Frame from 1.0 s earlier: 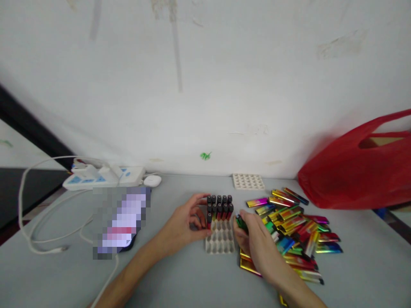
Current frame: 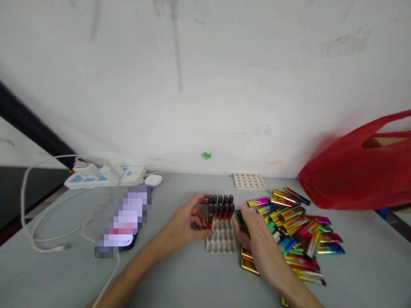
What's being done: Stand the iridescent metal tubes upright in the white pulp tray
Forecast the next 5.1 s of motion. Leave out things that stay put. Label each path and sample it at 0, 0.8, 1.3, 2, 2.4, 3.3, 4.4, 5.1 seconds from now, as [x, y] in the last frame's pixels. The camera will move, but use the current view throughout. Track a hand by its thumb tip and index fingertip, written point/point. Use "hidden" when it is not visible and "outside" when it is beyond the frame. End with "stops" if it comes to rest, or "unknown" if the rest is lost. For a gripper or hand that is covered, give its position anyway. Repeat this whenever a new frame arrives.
green-gold metal tube: [241, 221] [217, 222] stops
magenta-gold metal tube: [259, 203] [259, 203] [259, 203] [255, 203] [247, 204] [242, 208] hidden [252, 211]
right hand: [240, 207]/[238, 232] [219, 227]/[217, 221] [219, 229]/[212, 220] [249, 204]/[249, 198] [243, 211]/[242, 204] [243, 208]/[236, 205] unknown

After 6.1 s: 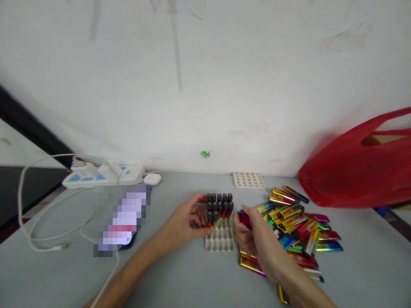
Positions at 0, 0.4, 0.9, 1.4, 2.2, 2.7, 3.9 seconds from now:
magenta-gold metal tube: [245, 219] [245, 217] [246, 218] [242, 219] [221, 218] stops
right hand: [237, 206]/[244, 231] [239, 204]/[246, 231] [239, 209]/[247, 230] [240, 203]/[236, 222] [224, 220]/[219, 215] [223, 221]/[219, 215] [246, 203]/[243, 200]

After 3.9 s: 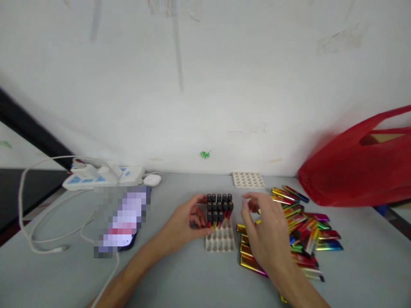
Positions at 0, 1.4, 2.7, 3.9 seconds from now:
red-gold metal tube: [281, 198] [259, 194] [243, 198] [253, 202]
right hand: [246, 203]/[243, 200] [270, 198]/[272, 197] [245, 198]/[243, 199] [253, 187]/[244, 208]

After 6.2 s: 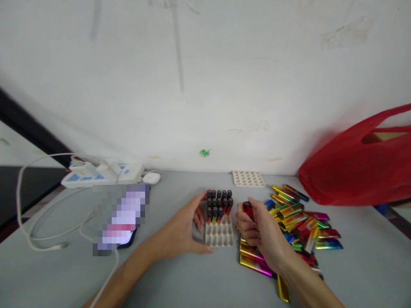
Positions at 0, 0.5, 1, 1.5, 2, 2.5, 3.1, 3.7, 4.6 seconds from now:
red-gold metal tube: [248, 210] [246, 211] [238, 212] [230, 213] [226, 214] stops
silver-gold metal tube: [281, 192] [281, 192] [281, 192] [281, 192] [281, 192] [281, 192] [278, 191] [276, 190] [245, 191]

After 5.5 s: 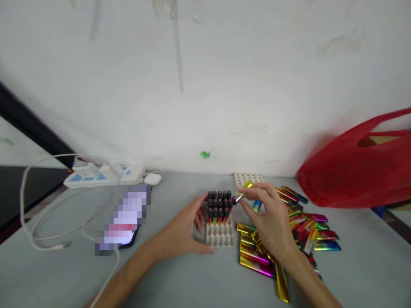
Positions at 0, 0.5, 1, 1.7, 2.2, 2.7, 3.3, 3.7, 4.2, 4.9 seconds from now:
silver-gold metal tube: [242, 193] [250, 201] [249, 204] [247, 209] [246, 209] [246, 208] [231, 209] [233, 211] [231, 214] [231, 214]
blue-gold metal tube: [297, 194] [297, 194] [297, 194] [297, 194] [297, 194] [297, 194] [297, 194] [297, 194] [297, 194] [282, 190]

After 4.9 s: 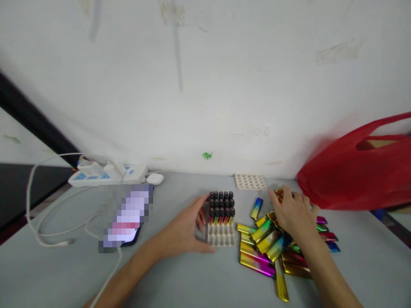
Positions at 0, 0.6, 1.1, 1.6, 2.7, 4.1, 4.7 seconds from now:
blue-gold metal tube: [282, 191] [274, 189] [270, 190] [271, 190] [254, 190] [256, 195] [253, 204]
right hand: [273, 193]/[282, 190] [268, 194]/[274, 197] [266, 195]/[269, 197] [270, 193]/[270, 197] [253, 198]/[246, 188] [253, 187]/[244, 196] [251, 192]/[256, 217]

